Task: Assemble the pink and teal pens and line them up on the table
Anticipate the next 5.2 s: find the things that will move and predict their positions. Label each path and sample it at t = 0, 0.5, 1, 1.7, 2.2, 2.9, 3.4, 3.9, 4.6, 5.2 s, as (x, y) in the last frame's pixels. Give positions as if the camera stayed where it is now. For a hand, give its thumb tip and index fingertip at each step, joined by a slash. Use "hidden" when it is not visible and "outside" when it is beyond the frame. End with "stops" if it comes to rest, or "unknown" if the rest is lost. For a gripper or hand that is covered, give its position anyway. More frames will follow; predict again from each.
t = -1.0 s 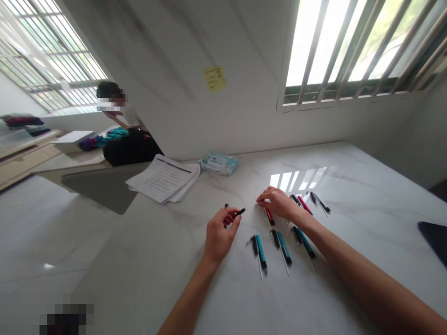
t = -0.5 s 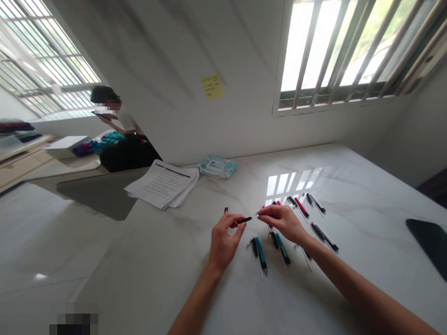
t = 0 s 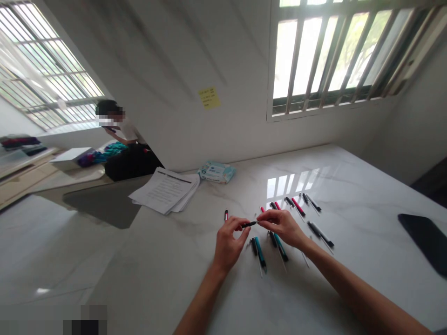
black pen grip section: (249, 224) (251, 225) (254, 227) (244, 227) (236, 215) (234, 214) (236, 216) (239, 217) (244, 218) (244, 219)
pink pen barrel: (263, 210) (263, 210) (263, 210) (263, 210) (263, 217) (235, 232) (238, 232) (238, 232) (240, 238) (242, 235)
left hand: (249, 227)/(251, 225) (252, 228)/(253, 226) (255, 230)/(256, 228) (244, 218)/(244, 215) (245, 222)/(242, 215) (241, 221)/(240, 217) (243, 221)/(242, 217) (245, 223)/(245, 217) (248, 225)/(249, 219) (249, 225)/(249, 220)
right hand: (259, 223)/(257, 220) (260, 221)/(260, 230) (261, 223)/(265, 234) (273, 220)/(262, 204) (271, 228)/(255, 204) (246, 238)/(236, 210) (254, 212)/(252, 212) (248, 218)/(247, 213) stops

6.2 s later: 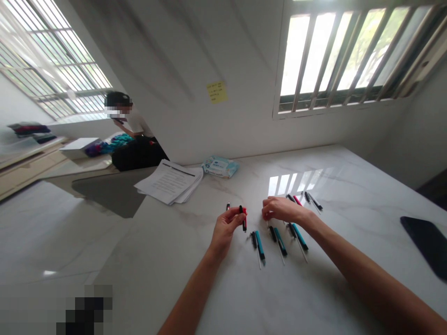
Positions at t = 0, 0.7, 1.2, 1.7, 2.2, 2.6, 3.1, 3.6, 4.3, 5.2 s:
thin white ink refill: (267, 221) (268, 209) (268, 196) (256, 195) (248, 204) (237, 200) (249, 202) (254, 204) (253, 208) (251, 203)
right hand: (267, 216)/(266, 221) (261, 212)/(262, 216) (264, 191)/(258, 187) (250, 206)/(248, 206) (255, 203)/(253, 199) (265, 211)/(261, 212) (260, 199)/(259, 197) (263, 195)/(263, 188) (256, 206)/(255, 198) (265, 193)/(259, 194)

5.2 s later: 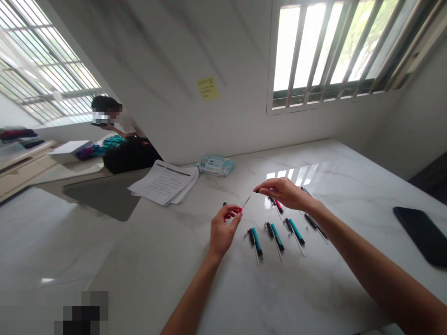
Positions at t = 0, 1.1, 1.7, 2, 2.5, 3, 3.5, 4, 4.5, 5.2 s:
black pen grip section: hidden (253, 204) (251, 211) (252, 211) (250, 209) (249, 210) (248, 210) (248, 212) (247, 212) (240, 221)
pink pen barrel: (236, 213) (238, 218) (238, 220) (240, 217) (238, 219) (238, 219) (237, 218) (238, 217) (238, 216) (224, 220)
left hand: (241, 213)/(240, 210) (243, 215)/(244, 212) (246, 216)/(246, 215) (246, 216)/(249, 211) (246, 216)/(247, 208) (245, 216)/(246, 214) (244, 216)/(246, 214) (244, 215)/(245, 214) (244, 215)/(245, 214) (207, 201)/(215, 195)
right hand: (260, 190)/(255, 191) (258, 205)/(251, 205) (250, 208)/(258, 212) (248, 206)/(259, 216) (256, 205)/(255, 206) (253, 208)/(255, 210) (252, 211)/(253, 210) (251, 210)/(255, 213) (248, 209)/(257, 215) (244, 222)/(247, 226)

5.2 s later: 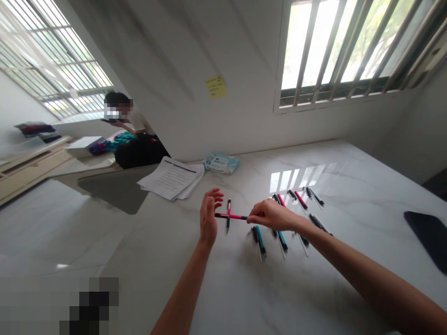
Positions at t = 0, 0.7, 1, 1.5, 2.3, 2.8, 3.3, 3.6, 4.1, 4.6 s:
black pen grip section: (244, 218) hidden hidden hidden (232, 224) hidden hidden hidden hidden hidden
pink pen barrel: (229, 216) (239, 202) (232, 209) (232, 210) (231, 206) (231, 206) hidden hidden hidden hidden
black pen grip section: (275, 198) (275, 198) (275, 198) (275, 198) (275, 198) (275, 197) (251, 204) (239, 215) (233, 211) (233, 210)
left hand: (212, 197)/(220, 191) (230, 213)/(232, 211) (230, 211)/(232, 211) (227, 211)/(231, 207) (228, 210)/(230, 199) (231, 208)/(234, 197) (242, 206)/(240, 203) (245, 209)/(240, 207) stops
right hand: (248, 219)/(251, 223) (245, 214)/(242, 202) (235, 223)/(233, 209) (238, 218)/(235, 216) (276, 200)/(262, 184) (280, 203)/(266, 189) (254, 212)/(242, 196) (245, 216)/(235, 201) (274, 193)/(273, 193) (253, 198)/(252, 197)

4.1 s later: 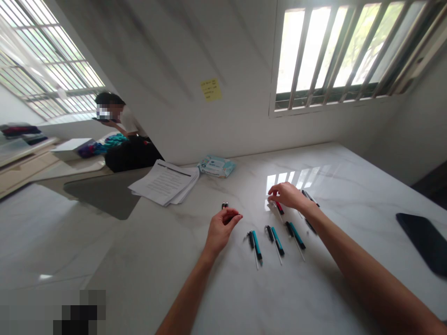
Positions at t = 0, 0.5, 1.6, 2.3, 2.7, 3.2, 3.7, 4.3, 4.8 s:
black pen grip section: (229, 218) (229, 216) (231, 217) (234, 218) (236, 219) (237, 211) (231, 208) (229, 207) (237, 210)
pink pen barrel: (279, 207) (279, 207) (279, 207) (279, 207) (279, 207) (279, 207) (279, 207) (277, 200) (243, 221)
left hand: (242, 216)/(238, 215) (239, 215)/(236, 214) (242, 215)/(236, 216) (245, 220)/(240, 220) (245, 221)/(242, 220) (238, 213)/(233, 209) (232, 208)/(230, 204) (237, 212)/(235, 207) (243, 216)/(243, 212)
right hand: (270, 197)/(270, 197) (249, 203)/(248, 202) (242, 214)/(240, 214) (245, 216)/(245, 220) (244, 216)/(250, 228) (241, 208)/(245, 222) (273, 203)/(264, 191) (278, 212)/(266, 192) (247, 236)/(229, 209)

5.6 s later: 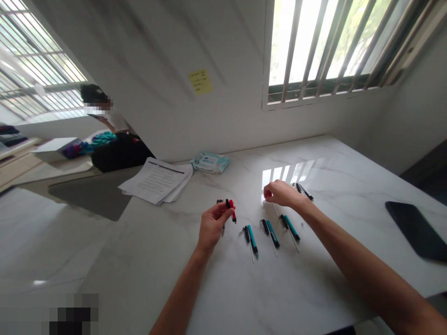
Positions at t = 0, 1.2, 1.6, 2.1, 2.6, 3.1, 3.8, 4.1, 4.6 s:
black pen grip section: (228, 204) (235, 207) (234, 206) (234, 207) (233, 206) (239, 208) (232, 206) (233, 204) (237, 208)
pink pen barrel: (233, 211) (237, 212) (237, 212) (238, 212) (240, 211) (245, 213) (241, 209) (238, 213) (241, 216)
thin white ink refill: (276, 210) (276, 210) (276, 210) (279, 209) (279, 191) (262, 190) (243, 195) (242, 193) (249, 195)
left hand: (235, 209)/(233, 204) (239, 212)/(238, 206) (238, 212)/(237, 206) (239, 212)/(237, 206) (238, 212)/(236, 206) (242, 214)/(241, 209) (240, 211)/(236, 206) (238, 210)/(236, 206) (241, 214)/(241, 209)
right hand: (268, 199)/(266, 199) (251, 196)/(249, 195) (274, 202)/(277, 197) (276, 199)/(277, 194) (270, 190)/(272, 191) (250, 198)/(249, 197) (267, 197)/(266, 197) (252, 192)/(251, 192) (249, 186)/(251, 181)

